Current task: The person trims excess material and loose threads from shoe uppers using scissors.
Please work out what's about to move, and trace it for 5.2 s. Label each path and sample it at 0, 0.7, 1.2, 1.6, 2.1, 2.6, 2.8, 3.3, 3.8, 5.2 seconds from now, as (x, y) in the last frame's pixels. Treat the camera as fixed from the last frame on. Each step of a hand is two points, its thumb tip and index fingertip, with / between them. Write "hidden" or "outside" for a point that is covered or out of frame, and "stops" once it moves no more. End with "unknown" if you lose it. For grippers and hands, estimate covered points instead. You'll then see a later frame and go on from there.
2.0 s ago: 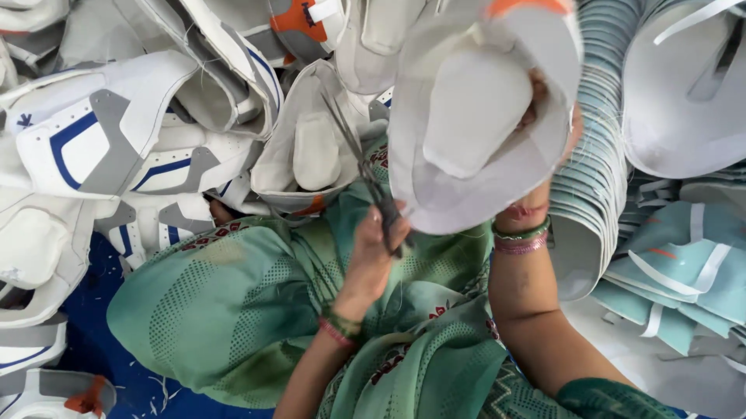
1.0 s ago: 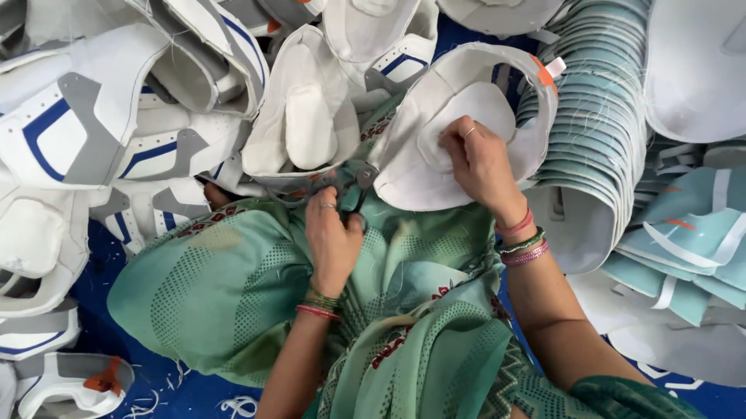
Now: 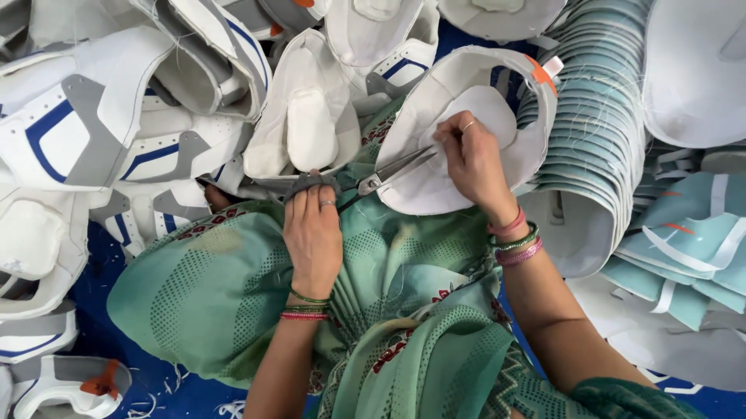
large metal scissors: (368, 185) (369, 180) (360, 114) (382, 70) (243, 139) (237, 213) (244, 216) (341, 237) (357, 232) (295, 250)
white shoe upper with grey, blue and orange trim: (466, 130) (469, 138) (465, 139) (487, 124) (401, 111) (383, 140) (374, 127) (396, 106) (449, 84) (458, 56)
left hand: (329, 207)/(325, 183) (325, 193)/(324, 172) (376, 157)/(346, 122) (423, 131)/(411, 124) (339, 175)/(321, 169) (322, 229)/(306, 228) (314, 232)/(299, 231) (310, 281)/(288, 251) (321, 280)/(312, 253) (256, 290)/(238, 272)
right hand: (444, 133)/(447, 132) (447, 139)/(450, 140) (395, 250)/(382, 242) (455, 213)/(450, 198) (457, 169)/(414, 165) (469, 122)/(386, 124) (487, 114)/(389, 109) (500, 161)/(424, 99) (520, 179)/(447, 97) (495, 144)/(534, 72)

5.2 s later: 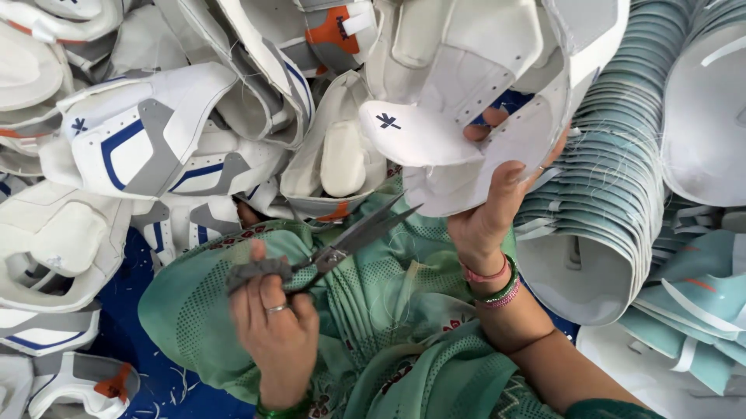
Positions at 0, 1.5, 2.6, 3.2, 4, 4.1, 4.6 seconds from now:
large metal scissors: (330, 256) (336, 212) (268, 184) (241, 203) (223, 213) (186, 230) outside
white shoe upper with grey, blue and orange trim: (490, 99) (411, 140) (402, 237) (381, 177) (361, 243) (315, 248) hidden
white shoe upper with grey, blue and orange trim: (335, 151) (335, 151) (335, 151) (335, 151) (335, 151) (335, 151) (316, 157)
left hand: (291, 289)/(280, 269) (267, 225)/(271, 219) (297, 238)/(327, 210) (323, 239)/(308, 219) (311, 254)/(289, 227) (244, 285)/(221, 266) outside
right hand: (519, 170)/(552, 117) (484, 167)/(437, 139) (449, 198)/(441, 182) (449, 184)/(450, 140) (426, 225)/(412, 189) (418, 214)/(406, 184) (322, 219)/(309, 193)

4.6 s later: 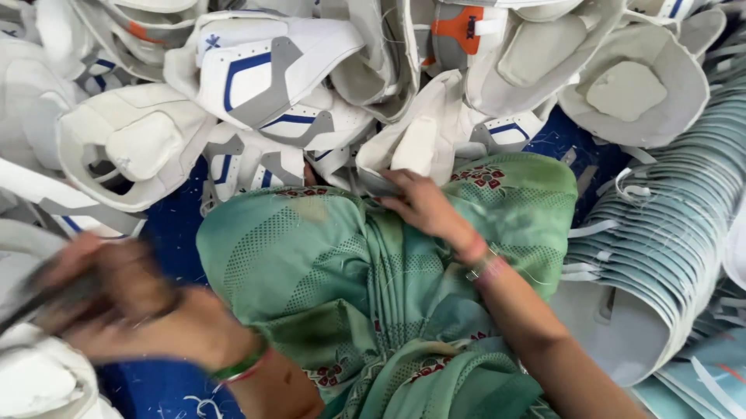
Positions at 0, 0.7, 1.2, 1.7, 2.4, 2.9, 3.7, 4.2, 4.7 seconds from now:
large metal scissors: (52, 297) (443, 199) (462, 198) (469, 194) (461, 215) (471, 217) (478, 221) (446, 202) (491, 184)
white shoe upper with grey, blue and orange trim: (414, 140) (605, 206) (562, 186) (540, 181) (541, 180) (538, 181) (533, 183) (541, 179) (616, 197)
left hand: (113, 290)/(94, 273) (461, 259)/(456, 214) (495, 221)/(484, 211) (492, 231)/(475, 234) (420, 216)/(431, 196) (427, 219)/(439, 200) (435, 223)/(444, 208) (428, 230)/(427, 211) (514, 235)/(504, 209)
right hand: (392, 200)/(388, 173) (648, 166)/(626, 152) (676, 208)/(663, 199) (560, 228)/(562, 214) (543, 216)/(546, 216) (578, 223)/(581, 219) (549, 222)/(554, 225) (508, 205)/(539, 176) (609, 220)/(603, 190)

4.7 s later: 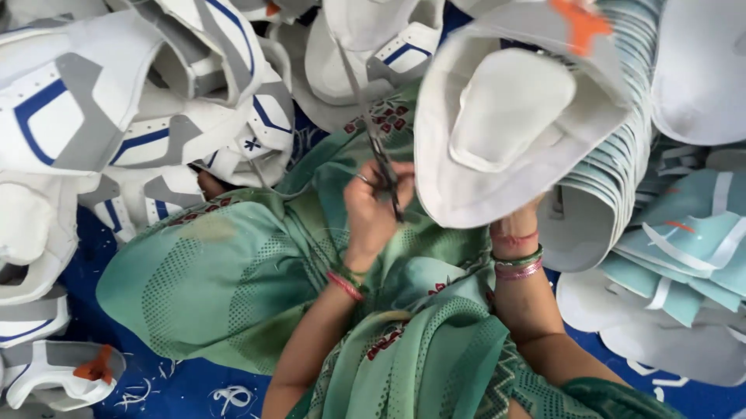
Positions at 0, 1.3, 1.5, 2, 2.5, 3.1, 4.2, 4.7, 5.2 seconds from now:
large metal scissors: (377, 145) (362, 175) (368, 149) (367, 188) (361, 182) (375, 181) (387, 127) (372, 141) (348, 162)
white shoe upper with grey, blue and orange trim: (513, 114) (459, 129) (469, 134) (468, 129) (465, 127) (466, 128) (481, 142) (480, 152) (472, 140)
left hand: (418, 193)/(400, 168) (386, 192)/(387, 182) (399, 195)/(387, 186) (328, 216)/(325, 183) (324, 213)/(324, 191) (333, 199)/(333, 180) (400, 181)/(394, 171) (362, 195)/(353, 167) (304, 184)/(303, 159)
right hand: (515, 140)/(506, 105) (508, 185)/(483, 173) (448, 180)/(440, 151) (455, 136)/(453, 137) (455, 148)/(453, 142) (456, 142)/(458, 143) (424, 156)/(419, 149) (438, 132)/(439, 131) (431, 128)/(433, 124)

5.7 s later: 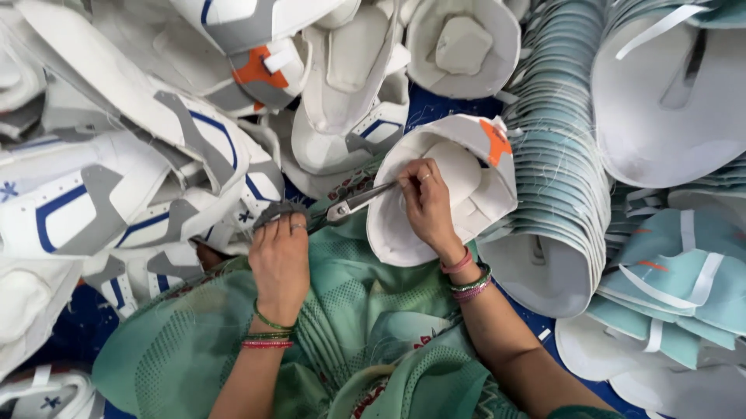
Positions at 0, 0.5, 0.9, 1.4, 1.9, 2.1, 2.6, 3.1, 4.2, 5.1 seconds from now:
large metal scissors: (338, 211) (357, 160) (207, 163) (188, 247) (344, 239) (370, 232) (392, 240) (397, 228) (348, 245) (366, 274)
white shoe upper with grey, blue and orange trim: (441, 189) (451, 198) (394, 138) (333, 179) (405, 229) (404, 228) (406, 216) (401, 215) (369, 232) (400, 162)
left hand: (296, 233)/(297, 216) (393, 202)/(380, 193) (312, 199)/(291, 190) (283, 243)/(263, 236) (377, 273)/(368, 259) (389, 270)/(383, 251) (364, 281)/(355, 257) (362, 269)/(359, 244) (360, 268)/(346, 254) (354, 323)/(350, 289)
right hand: (403, 178)/(404, 177) (443, 280)/(442, 277) (479, 213)/(453, 186) (382, 223)/(373, 180) (456, 202)/(453, 188) (452, 215)/(454, 202) (462, 192)/(462, 190) (480, 182)/(481, 184) (412, 196)/(394, 182) (451, 201)/(440, 147)

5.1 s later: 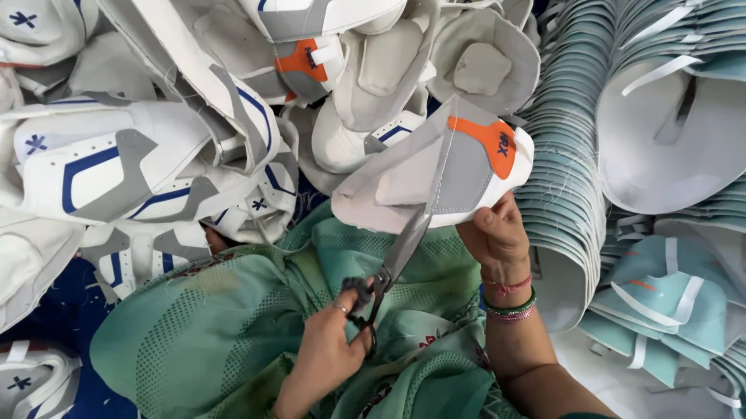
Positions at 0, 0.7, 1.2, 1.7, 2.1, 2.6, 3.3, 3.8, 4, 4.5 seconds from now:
large metal scissors: (384, 278) (306, 224) (202, 285) (230, 255) (276, 204) (279, 219) (364, 276) (338, 273) (305, 262) (279, 257)
white shoe upper with grey, blue and orange trim: (434, 172) (386, 245) (409, 182) (378, 242) (414, 197) (438, 161) (452, 158) (432, 164) (420, 174) (410, 175)
left hand: (367, 325)/(367, 291) (378, 281)/(356, 254) (291, 298)/(277, 276) (299, 265)/(206, 238) (339, 229)/(321, 226) (341, 255)/(310, 231) (366, 327)/(369, 302) (336, 321)/(337, 291) (253, 283)/(249, 260) (217, 279)/(218, 265)
right hand: (481, 213)/(472, 163) (427, 314)/(401, 288) (515, 199)/(455, 199) (503, 221)/(440, 207) (522, 201)/(464, 159) (433, 209)/(429, 169) (446, 211)/(451, 156) (444, 205)/(438, 167) (433, 197)/(433, 171) (424, 206)/(425, 173)

